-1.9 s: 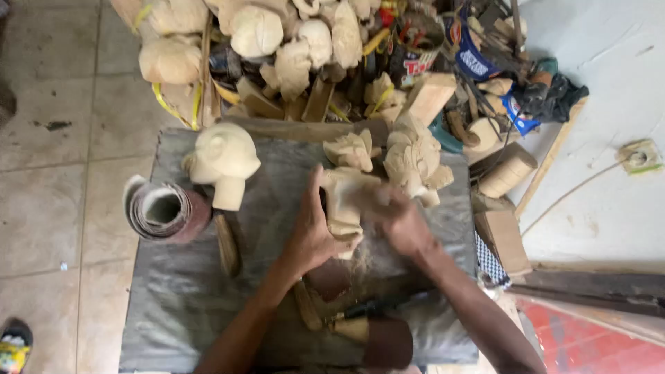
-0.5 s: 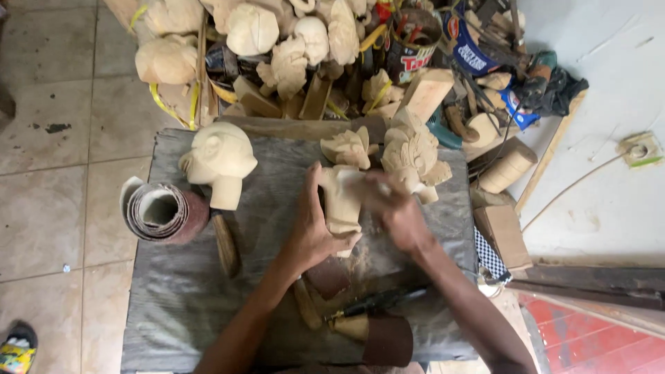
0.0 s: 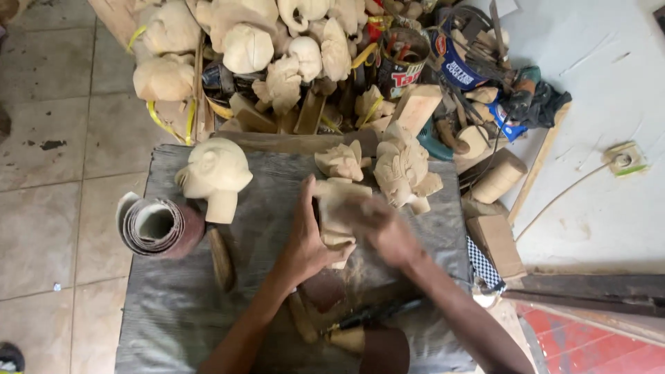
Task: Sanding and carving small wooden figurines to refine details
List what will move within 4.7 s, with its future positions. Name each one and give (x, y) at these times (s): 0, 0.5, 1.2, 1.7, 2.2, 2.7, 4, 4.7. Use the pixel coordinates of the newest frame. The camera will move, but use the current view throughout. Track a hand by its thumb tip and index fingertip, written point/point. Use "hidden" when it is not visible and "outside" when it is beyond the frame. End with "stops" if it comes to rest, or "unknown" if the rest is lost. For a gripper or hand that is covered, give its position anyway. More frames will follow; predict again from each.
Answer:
small pale sandpaper piece: (345, 211) (331, 222) (348, 188) (374, 176) (343, 220) (358, 193) (344, 198) (341, 206)
right hand: (359, 198)/(351, 191) (339, 244)/(334, 232) (339, 246)/(329, 239) (389, 193)/(376, 184) (360, 224)/(336, 225) (378, 208)/(358, 204) (359, 210)/(354, 213) (344, 218)/(348, 221)

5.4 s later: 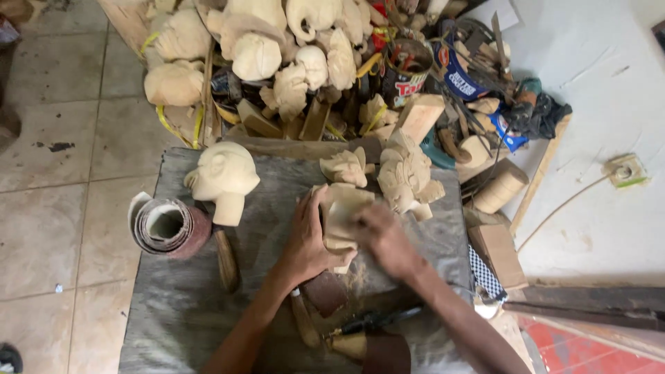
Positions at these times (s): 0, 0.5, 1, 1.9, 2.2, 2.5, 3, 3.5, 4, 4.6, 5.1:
small pale sandpaper piece: (344, 215) (350, 197) (351, 195) (347, 207) (337, 217) (336, 219) (334, 216) (348, 211) (359, 201) (351, 219) (381, 216)
left hand: (356, 254)/(328, 187) (357, 256)/(327, 186) (356, 256)/(327, 186) (357, 254)/(326, 187) (357, 255)/(326, 186) (359, 255)/(322, 186) (360, 254)/(322, 185) (357, 256)/(320, 187) (356, 257)/(332, 187) (354, 254)/(330, 187) (345, 237)/(311, 185)
right hand: (349, 234)/(345, 230) (358, 220)/(353, 217) (365, 211)/(352, 210) (359, 227)/(349, 228) (339, 229)/(336, 232) (333, 243)/(332, 235) (329, 233)/(334, 233) (350, 228)/(350, 228) (364, 226)/(355, 216) (366, 234)/(338, 233) (382, 226)/(375, 222)

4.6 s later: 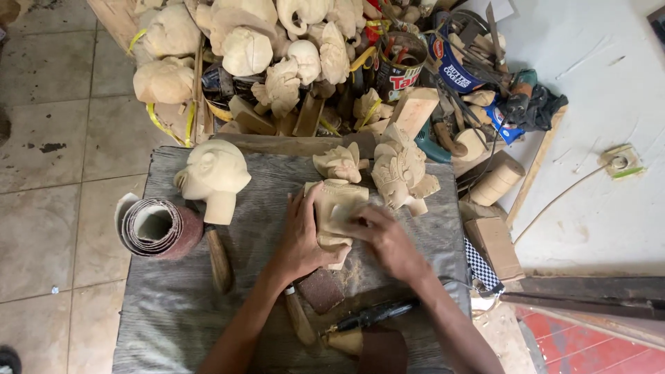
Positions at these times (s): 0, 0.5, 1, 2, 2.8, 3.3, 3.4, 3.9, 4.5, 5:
carved wooden torso: (336, 220) (324, 220) (329, 222) (309, 218) (311, 215) (273, 199) stops
small pale sandpaper piece: (344, 215) (374, 213) (359, 232) (350, 223) stops
black rotary tool: (374, 314) (374, 314) (374, 314) (363, 316) (377, 207) (371, 209) (369, 207) (352, 221) (334, 217) (376, 232)
small carved wooden head with pointed crown: (339, 164) (339, 164) (339, 164) (339, 164) (339, 164) (337, 165) (340, 165) (328, 135) (330, 151) (340, 198)
left hand: (348, 251)/(322, 183) (338, 234)/(302, 181) (330, 209)/(300, 180) (328, 215)/(316, 175) (328, 219)/(320, 182) (345, 177)/(322, 148) (345, 183)/(322, 148) (343, 159)/(322, 127) (343, 190)/(312, 121) (349, 237)/(332, 177)
right hand: (359, 231)/(331, 230) (376, 221)/(369, 217) (342, 241)/(343, 222) (363, 338)/(349, 291) (381, 212)/(371, 202) (365, 233)/(361, 197) (370, 233)/(366, 199) (341, 246)/(341, 222) (325, 232)/(312, 209) (357, 218)/(362, 179)

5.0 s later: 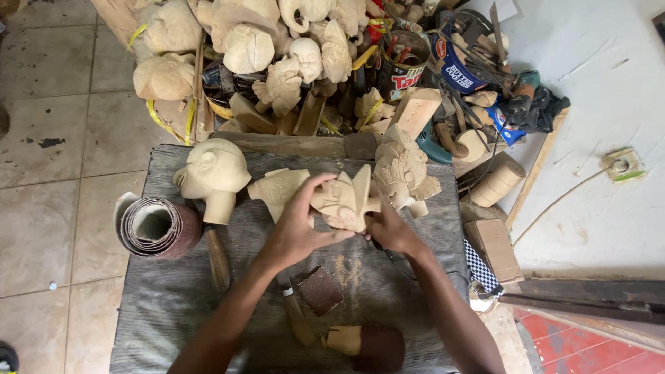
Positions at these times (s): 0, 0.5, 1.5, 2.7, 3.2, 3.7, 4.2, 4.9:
black rotary tool: (378, 234) (377, 203) (388, 214) (378, 215) (366, 219) stops
small carved wooden head with pointed crown: (343, 199) (337, 212) (348, 200) (341, 191) stops
left hand: (351, 239)/(334, 178) (328, 239)/(335, 191) (354, 213)/(330, 184) (344, 203)/(325, 171) stops
right hand: (359, 220)/(364, 179) (381, 205)/(369, 186) (388, 255)/(389, 191) (369, 222)/(370, 195) (360, 227)/(358, 208) (363, 224)/(358, 202) (359, 229)/(355, 210) (358, 229)/(355, 209)

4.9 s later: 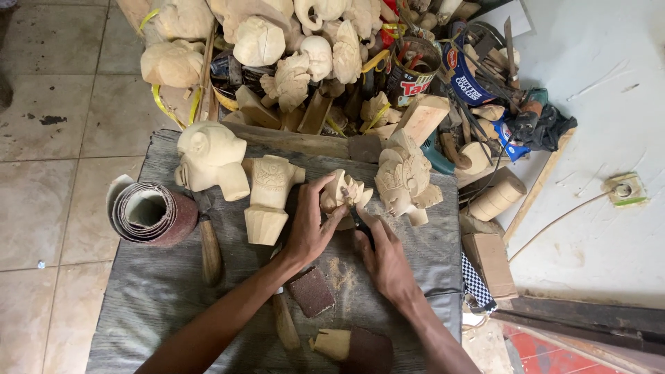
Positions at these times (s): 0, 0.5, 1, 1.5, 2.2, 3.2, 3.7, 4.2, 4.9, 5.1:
left hand: (344, 205)/(331, 172) (346, 208)/(334, 172) (350, 212)/(338, 176) (350, 208)/(338, 172) (341, 204)/(330, 184) (344, 207)/(333, 189) stops
right hand: (357, 232)/(355, 211) (358, 231)/(357, 211) (359, 232)/(360, 214) (360, 233)/(360, 214) (366, 235)/(367, 211) (366, 229)/(362, 202) (371, 226)/(367, 200) (366, 228)/(361, 202) (359, 236)/(353, 211) (359, 234)/(354, 209)

